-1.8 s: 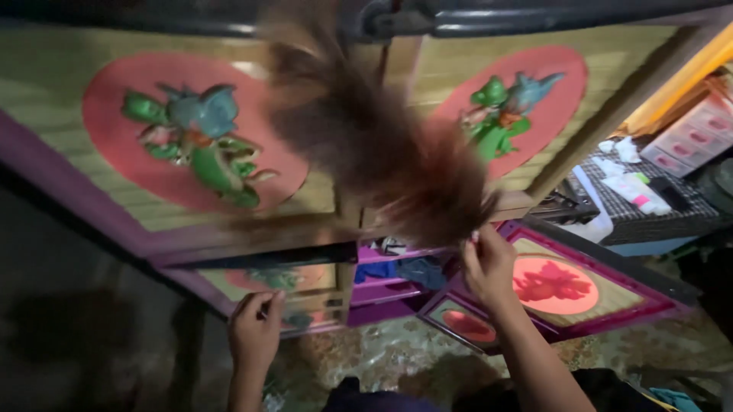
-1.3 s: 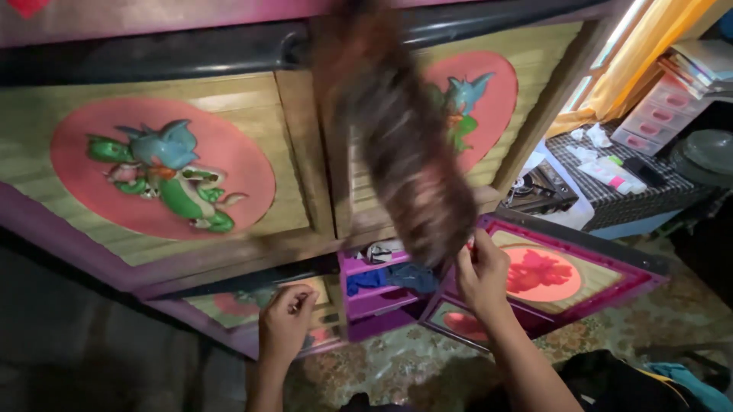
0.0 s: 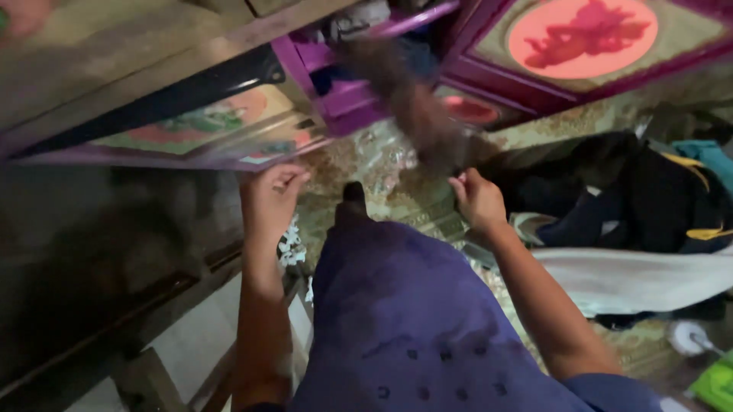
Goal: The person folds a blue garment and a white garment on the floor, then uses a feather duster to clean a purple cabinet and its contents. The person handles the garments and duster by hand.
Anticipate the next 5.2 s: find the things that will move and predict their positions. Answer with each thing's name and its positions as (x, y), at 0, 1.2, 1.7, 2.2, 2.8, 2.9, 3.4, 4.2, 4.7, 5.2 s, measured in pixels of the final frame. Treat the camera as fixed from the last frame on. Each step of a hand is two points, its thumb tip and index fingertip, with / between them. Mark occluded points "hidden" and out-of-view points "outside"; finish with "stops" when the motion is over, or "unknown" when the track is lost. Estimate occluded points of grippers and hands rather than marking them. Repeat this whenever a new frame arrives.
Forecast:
brown feather duster with red handle: (415, 112) (622, 159) (524, 101) (493, 179) (398, 91) (403, 90) (351, 124) (416, 106) (477, 78) (631, 101)
left hand: (307, 173)/(301, 171) (366, 200)/(361, 184) (400, 216)/(391, 208) (477, 260)/(460, 240) (349, 105)/(363, 94) (354, 101)/(369, 94) (347, 113)/(340, 115) (386, 112)/(392, 110) (451, 84)/(447, 85) (544, 100)/(569, 92)
right hand: (453, 177)/(465, 182) (574, 215)/(553, 218) (522, 197)/(510, 198) (467, 233)/(447, 237) (494, 254)/(484, 250) (490, 249)/(480, 246) (466, 243)/(459, 242) (471, 235)/(469, 231) (506, 235)/(504, 228) (525, 257)/(522, 249)

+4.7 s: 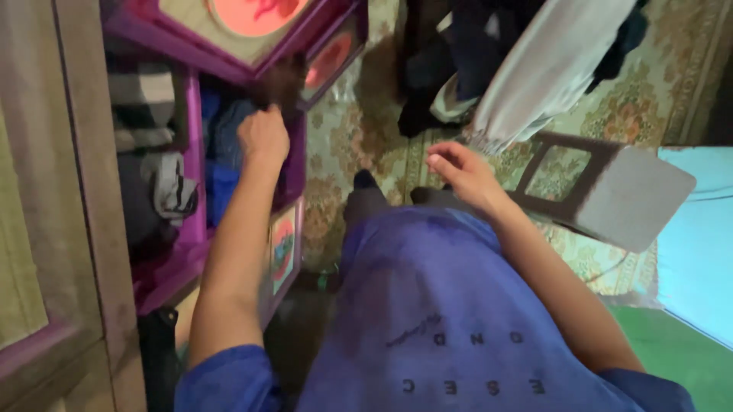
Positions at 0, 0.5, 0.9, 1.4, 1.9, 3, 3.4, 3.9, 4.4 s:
brown feather duster with red handle: (281, 82) outside (329, 15) outside (240, 40) (194, 100) (170, 100) (150, 111) (60, 38)
left hand: (275, 114)/(277, 113) (309, 66)/(312, 35) (290, 118)/(289, 91) (401, 161)/(374, 124) (324, 170)/(306, 154) (274, 206)/(266, 202) outside outside outside
right hand: (432, 159)/(428, 151) (468, 148)/(462, 140) (450, 144)/(444, 137) (391, 77)/(387, 76) (355, 98)/(350, 89) (338, 164)/(321, 141) (338, 145)/(325, 125) (336, 146)/(316, 123) (307, 152)/(317, 153)

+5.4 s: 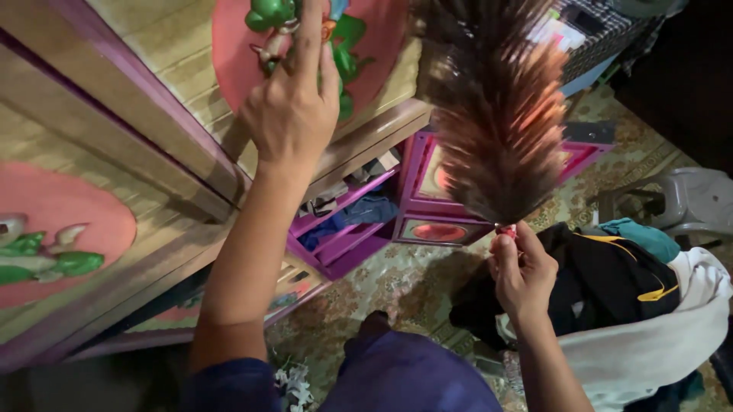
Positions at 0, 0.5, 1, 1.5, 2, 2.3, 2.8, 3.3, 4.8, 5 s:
brown feather duster with red handle: (495, 114) (486, 112) (500, 115) (508, 113) (390, 206) (403, 225) (398, 225) (431, 251) (597, 251) (578, 253)
left hand: (328, 47)/(310, 7) (356, 80)/(333, 33) (353, 84)/(331, 42) (347, 87)/(314, 42) (338, 201)/(320, 175) (349, 256)/(335, 260) (347, 250)/(338, 233) (360, 255)/(356, 237) (397, 284)/(396, 280) (405, 290)/(400, 285)
right hand: (507, 233)/(498, 240) (507, 235)/(497, 244) (514, 241)/(507, 252) (506, 236)/(496, 250) (455, 278)/(461, 261) (445, 295)/(451, 281) (428, 288)/(436, 277) (432, 303)/(437, 296) (571, 289)/(585, 279) (555, 309)/(557, 300)

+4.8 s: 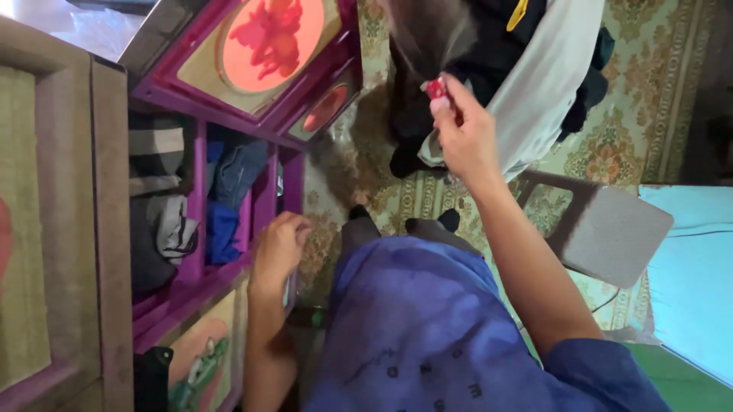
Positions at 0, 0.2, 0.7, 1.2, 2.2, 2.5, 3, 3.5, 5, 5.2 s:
brown feather duster with red handle: (428, 34) (418, 48) (324, 125) (293, 200) (272, 238) (276, 219) (265, 196) (229, 246) (280, 145) (283, 146)
left hand: (312, 231)/(309, 228) (322, 231)/(315, 231) (366, 204)/(366, 200) (315, 233)/(326, 245) (258, 250)/(260, 255) (262, 225)/(263, 230) (268, 226)/(266, 223) (268, 311)/(253, 304) (274, 219)/(266, 202) (281, 224)/(273, 208)
right hand: (437, 100)/(441, 77) (442, 128)/(440, 113) (401, 181)/(403, 160) (380, 224)/(371, 200) (410, 211)/(409, 197) (412, 221)/(412, 207) (406, 213)/(406, 200) (393, 214)/(388, 201) (435, 196)/(431, 182) (434, 198)/(431, 184)

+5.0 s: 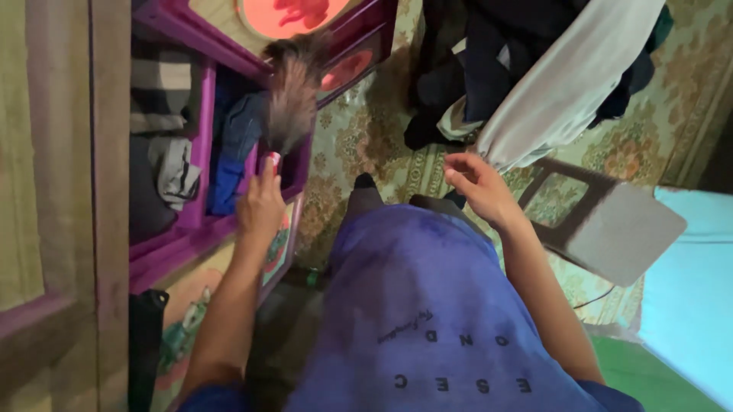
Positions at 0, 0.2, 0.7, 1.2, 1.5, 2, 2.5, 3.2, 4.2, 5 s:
brown feather duster with red handle: (291, 101) (294, 102) (335, 102) (367, 69) (332, 64) (294, 148) (275, 181) (276, 179) (254, 181) outside
left hand: (278, 178)/(272, 159) (285, 185)/(278, 167) (309, 194)/(302, 176) (340, 151)/(334, 130) (320, 160)/(310, 140) (299, 220)/(288, 207) (281, 227)/(278, 221) (285, 202)/(285, 202) (273, 259)/(265, 248) (415, 184)/(409, 158)
right hand: (448, 174)/(446, 158) (446, 176)/(445, 161) (428, 174)/(427, 158) (456, 175)/(454, 160) (465, 178)/(463, 162) (448, 177)/(445, 162) (441, 175)/(438, 161) (431, 182)/(432, 170) (375, 181)/(373, 169) (464, 65)/(469, 45)

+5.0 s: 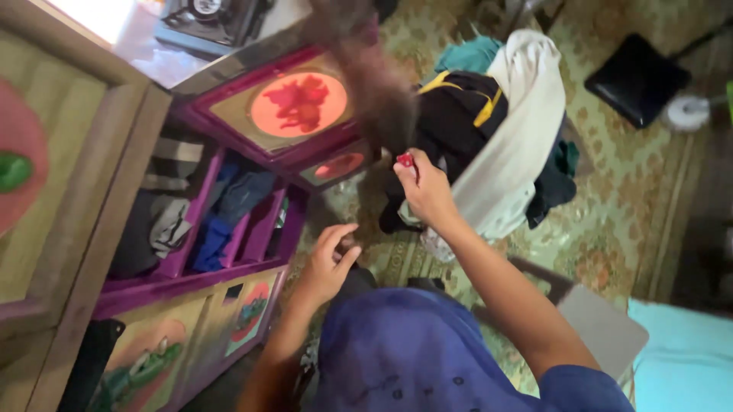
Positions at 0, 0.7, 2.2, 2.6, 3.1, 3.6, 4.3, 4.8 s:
brown feather duster with red handle: (372, 80) (387, 70) (341, 195) (324, 223) (293, 244) (295, 210) (296, 197) (303, 194)
purple-framed cabinet door with pink ovals: (298, 109) (266, 106) (293, 200) (242, 229) (182, 259) (188, 272) (196, 277) (194, 273)
left hand: (359, 248)/(356, 226) (319, 132)/(306, 87) (322, 217)/(285, 197) (254, 274)/(231, 258) (172, 292)/(150, 277) (160, 300)/(139, 284) (147, 304)/(135, 286) (144, 300)/(132, 285)
right hand: (401, 161)/(409, 148) (410, 180)/(417, 171) (417, 222)/(411, 225) (368, 248)/(371, 255) (367, 263)/(361, 255) (342, 231)/(345, 229) (336, 205)/(344, 207) (341, 205)/(350, 208)

